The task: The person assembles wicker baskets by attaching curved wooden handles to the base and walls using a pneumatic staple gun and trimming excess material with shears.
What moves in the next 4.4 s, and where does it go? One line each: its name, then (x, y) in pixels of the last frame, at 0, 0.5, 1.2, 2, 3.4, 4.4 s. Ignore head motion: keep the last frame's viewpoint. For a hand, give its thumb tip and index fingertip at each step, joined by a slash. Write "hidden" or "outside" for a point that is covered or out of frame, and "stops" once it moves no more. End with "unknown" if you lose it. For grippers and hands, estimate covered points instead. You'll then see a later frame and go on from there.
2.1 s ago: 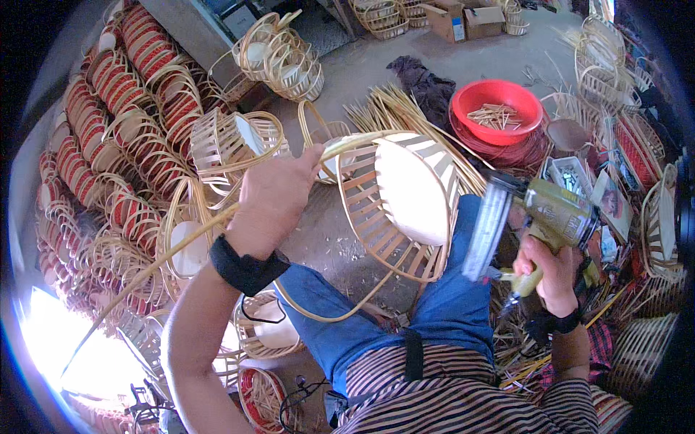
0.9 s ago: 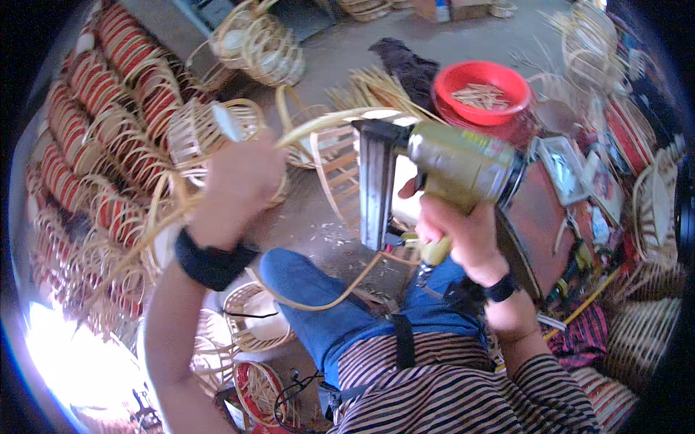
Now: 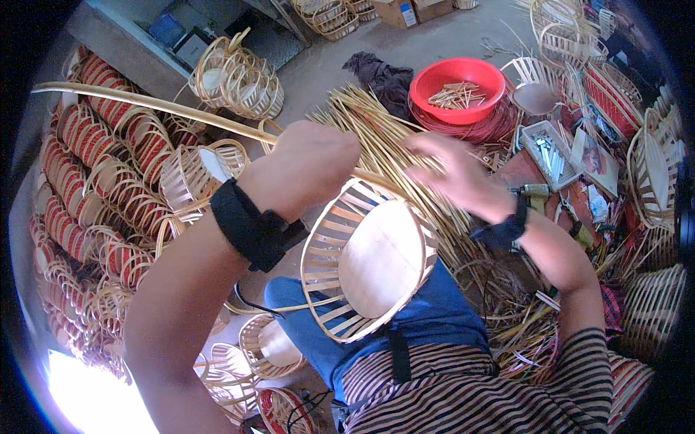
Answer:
oval wicker basket with arched handle: (369, 260) (365, 263) (354, 261) (363, 258) (342, 278) (336, 280)
olive staple gun with silver magazine: (523, 197) (523, 197) (523, 197) (523, 197) (538, 206) (422, 210)
left hand: (342, 158)/(343, 148) (231, 185)/(203, 187) (269, 207)/(255, 178) (222, 243)/(216, 220) (262, 243)/(260, 218) (279, 223)/(277, 198)
right hand: (419, 165)/(419, 139) (343, 173)/(364, 173) (359, 174)/(377, 160) (348, 125)/(371, 110) (539, 206)/(551, 195) (441, 218)/(431, 204)

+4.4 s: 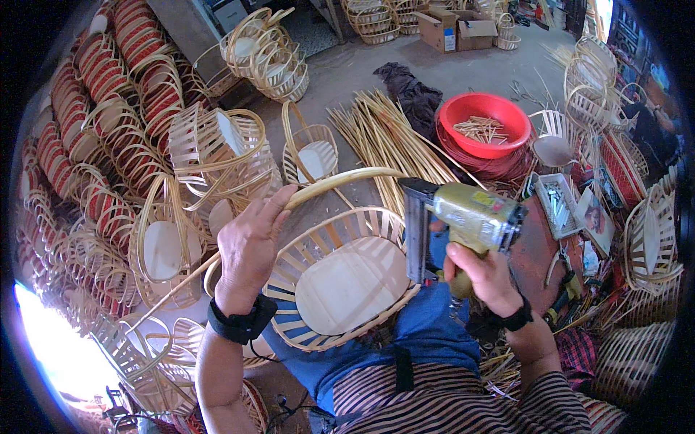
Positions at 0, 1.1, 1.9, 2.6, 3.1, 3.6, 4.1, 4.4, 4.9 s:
oval wicker basket with arched handle: (342, 279) (331, 284) (328, 288) (317, 291) (317, 294) (312, 300) (322, 295) (321, 300) (321, 312)
olive staple gun with silver magazine: (458, 226) (411, 245) (380, 236) (353, 249) (347, 255) (349, 288) (342, 295) stops
left hand: (292, 206)/(297, 180) (302, 200)/(304, 178) (305, 194)/(304, 175) (269, 213)/(258, 191) (267, 207)/(261, 194) (254, 205)/(249, 188) (225, 239)/(229, 231) (234, 246)/(226, 224) (241, 254)/(252, 240)
right hand: (460, 237)/(451, 222) (408, 270)/(404, 251) (385, 263)/(386, 245) (362, 282)/(357, 265) (368, 280)/(346, 247) (371, 289)/(361, 267) (242, 219)/(255, 183) (247, 219)/(251, 195) (268, 277)/(224, 226)

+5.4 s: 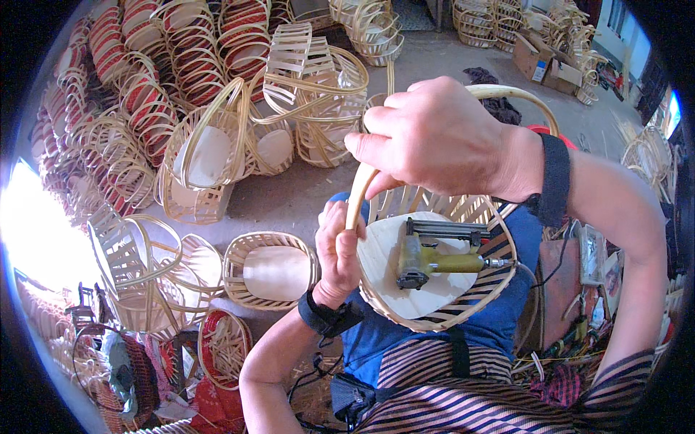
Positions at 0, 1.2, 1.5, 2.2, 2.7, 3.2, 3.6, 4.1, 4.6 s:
oval wicker basket with arched handle: (432, 258) (443, 244) (450, 245) (447, 247) (417, 238) (389, 233) (373, 264) (383, 266) (418, 254)
olive staple gun with silver magazine: (437, 254) (484, 196) (509, 199) (507, 202) (561, 260) (546, 292) (560, 277) stops
left hand: (359, 225)/(362, 230) (414, 166)/(408, 170) (429, 160)/(416, 172) (429, 158)/(417, 166) (343, 199)/(345, 207) (351, 186)/(337, 207) (340, 221)/(335, 225) (340, 257)/(337, 226) (394, 230)/(401, 207)
right hand: (391, 176)/(381, 136) (494, 218)/(488, 200) (504, 233)/(505, 209) (508, 238)/(512, 202) (567, 249)/(565, 249) (556, 289)/(553, 292) (538, 273)/(548, 263) (484, 272)/(489, 268) (525, 280)/(520, 282)

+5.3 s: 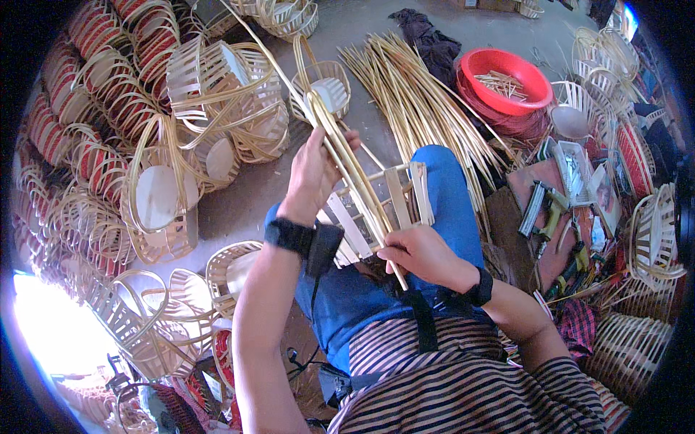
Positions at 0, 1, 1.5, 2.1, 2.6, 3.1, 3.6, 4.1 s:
oval wicker basket with arched handle: (375, 214) (372, 197) (382, 201) (387, 198) stops
yellow staple gun with dark blue grip: (573, 264) (573, 264) (575, 263) (523, 235) (450, 242) (463, 241) (452, 249) (445, 249)
long bamboo strip: (331, 136) (318, 128) (329, 134) (356, 140) (371, 142) (366, 142) (380, 161) (387, 163)
left hand: (331, 115)/(355, 115) (376, 209)/(363, 149) (384, 210)/(373, 149) (404, 196)/(391, 138) (415, 195)/(398, 136) (397, 162)/(371, 114) (381, 150)/(368, 115) (380, 151)/(373, 115)
right hand: (391, 241)/(400, 248) (553, 233)/(563, 226) (570, 261)/(579, 263) (524, 260)/(520, 252) (471, 260)/(464, 243) (476, 261)/(470, 239) (470, 268)/(464, 247) (463, 271)/(454, 251)

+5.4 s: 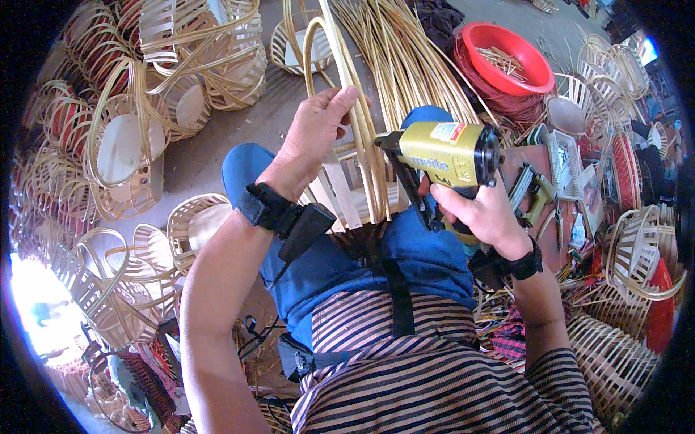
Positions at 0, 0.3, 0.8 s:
oval wicker basket with arched handle: (356, 182) (354, 185) (329, 168)
yellow staple gun with dark blue grip: (443, 163) (430, 170) (509, 205)
long bamboo strip: (354, 98) (352, 95) (278, 57)
left hand: (360, 80)/(376, 98) (361, 81)/(376, 97) (283, 78)/(276, 45)
right hand: (444, 187)/(437, 159) (432, 186)/(422, 152) (511, 217)/(513, 200)

